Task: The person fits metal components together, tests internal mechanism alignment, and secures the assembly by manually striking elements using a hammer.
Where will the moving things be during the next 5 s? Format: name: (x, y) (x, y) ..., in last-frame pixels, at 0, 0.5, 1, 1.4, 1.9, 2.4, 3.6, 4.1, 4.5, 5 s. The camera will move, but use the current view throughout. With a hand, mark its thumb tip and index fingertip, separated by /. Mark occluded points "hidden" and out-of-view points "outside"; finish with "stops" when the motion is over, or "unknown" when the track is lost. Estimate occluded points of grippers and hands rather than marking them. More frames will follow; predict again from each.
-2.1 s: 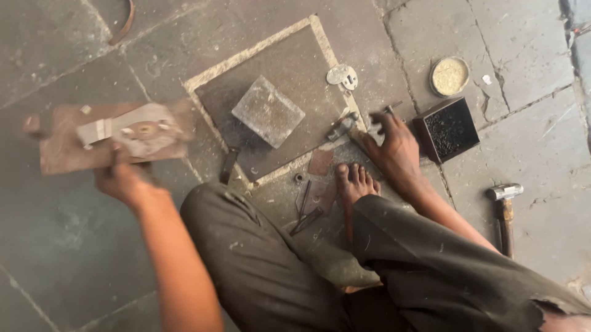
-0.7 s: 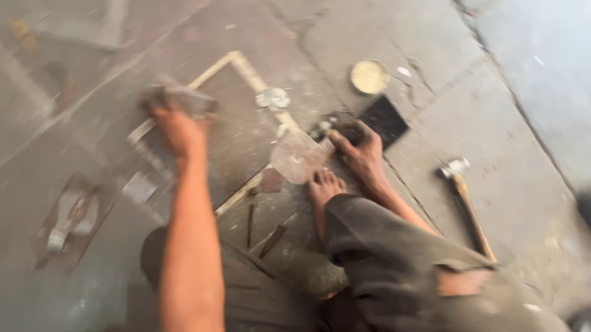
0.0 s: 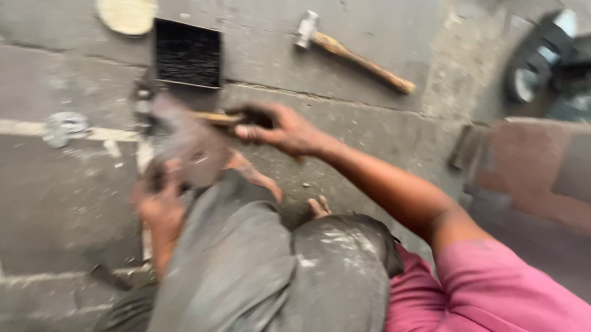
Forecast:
silver rectangular plate with lock: hidden hidden outside outside (115, 158) (96, 168) (108, 159) (92, 167) stops
flat octagonal latch piece with arm: (189, 148) (163, 138) (152, 151) (142, 133) (156, 144) (176, 166) (176, 166) (176, 166) (171, 132) (126, 127)
left hand: (172, 162)/(174, 160) outside outside outside (91, 160)/(90, 168) (85, 167)/(75, 166) (93, 161)/(87, 158) (61, 326)/outside outside (141, 168)/(126, 162)
right hand: (245, 129)/(235, 112) (181, 123)/(177, 115) (162, 135)/(162, 129) (153, 117)/(150, 110) (163, 125)/(161, 117) (79, 143)/(67, 140) (84, 137)/(83, 129) (137, 149)/(136, 129) (173, 118)/(169, 107) (132, 180)/(106, 179)

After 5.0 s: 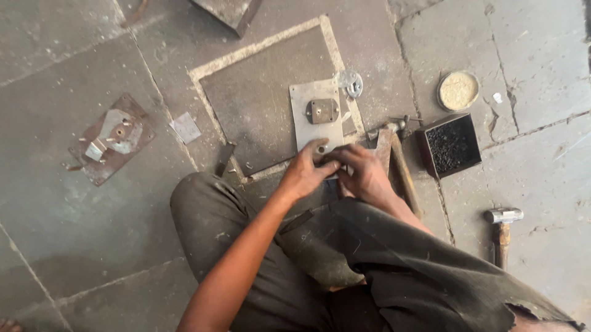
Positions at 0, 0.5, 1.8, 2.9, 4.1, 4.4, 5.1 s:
silver rectangular plate with lock: (317, 124) (318, 128) (317, 126) (342, 109) (370, 112) (367, 102) (334, 92)
flat octagonal latch piece with arm: (380, 152) (368, 154) stops
small brass fitting: hidden hidden (313, 147) (327, 135) (343, 144) (347, 143) (336, 135)
left hand: (333, 162)/(325, 144) (301, 146)/(290, 142) (303, 148)/(296, 145) (352, 150)/(305, 116) (359, 177)/(319, 115) (364, 176)/(315, 115) (342, 160)/(304, 111)
right hand: (331, 168)/(327, 151) (332, 150)/(334, 142) (321, 151)/(318, 145) (343, 149)/(337, 142) (356, 139)/(349, 131) (363, 142)/(358, 129) (348, 145)/(349, 132)

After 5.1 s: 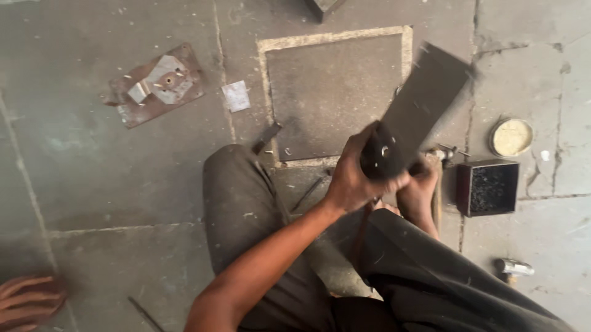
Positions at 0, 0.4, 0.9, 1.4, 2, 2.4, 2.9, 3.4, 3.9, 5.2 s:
square steel anvil block: (326, 6) (326, 6) outside outside (373, 80) (353, 97) stops
silver rectangular plate with lock: (417, 113) (351, 109) (419, 62) (470, 62) (447, 68) (377, 79) stops
ball-peen hammer: (438, 194) (438, 194) (438, 194) (438, 194) (438, 194) (438, 194) (438, 194) (437, 194) (480, 154) (438, 124)
small brass fitting: (384, 150) (365, 163) (342, 179) stops
dark steel punch: (315, 220) (315, 220) (315, 220) (315, 220) (315, 220) (338, 174) (383, 86) (372, 95) (374, 95) (369, 78)
left hand: (403, 180)/(375, 120) (341, 133)/(346, 129) (352, 3)/outside (347, 37)/outside (352, 132)/(372, 51) (324, 216)/(320, 219) (390, 92)/(388, 84) (375, 104)/(380, 89) (377, 103)/(375, 91) (376, 79)/(374, 80)
right hand: (393, 164)/(396, 151) (400, 128)/(380, 128) (432, 110)/(429, 96) (471, 111)/(468, 98) (453, 113)/(449, 101) (392, 116)/(390, 106) (390, 112)/(397, 101) (430, 213)/(452, 200) (457, 186)/(490, 153) (408, 139)/(423, 128)

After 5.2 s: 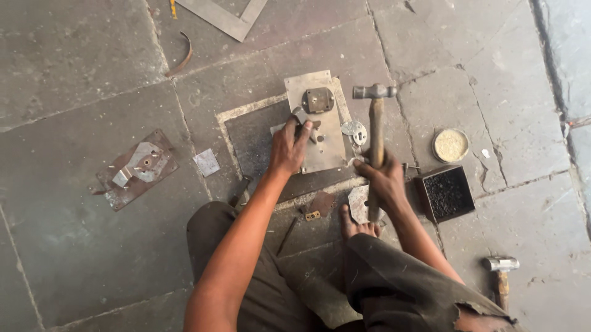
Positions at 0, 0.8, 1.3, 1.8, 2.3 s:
silver rectangular plate with lock: (316, 122) (258, 125) (282, 143) stops
ball-peen hammer: (377, 148) (370, 136) (315, 152) (311, 149) (328, 142)
dark steel punch: (306, 124) (293, 229) stops
left hand: (308, 125)/(312, 124) (245, 136)/(236, 124) (270, 134)/(259, 126) (270, 133)/(259, 125) (266, 135)/(257, 130)
right hand: (354, 166)/(366, 153) (348, 162)/(361, 141) (324, 167)/(314, 141) (320, 165)/(307, 140) (334, 164)/(329, 136)

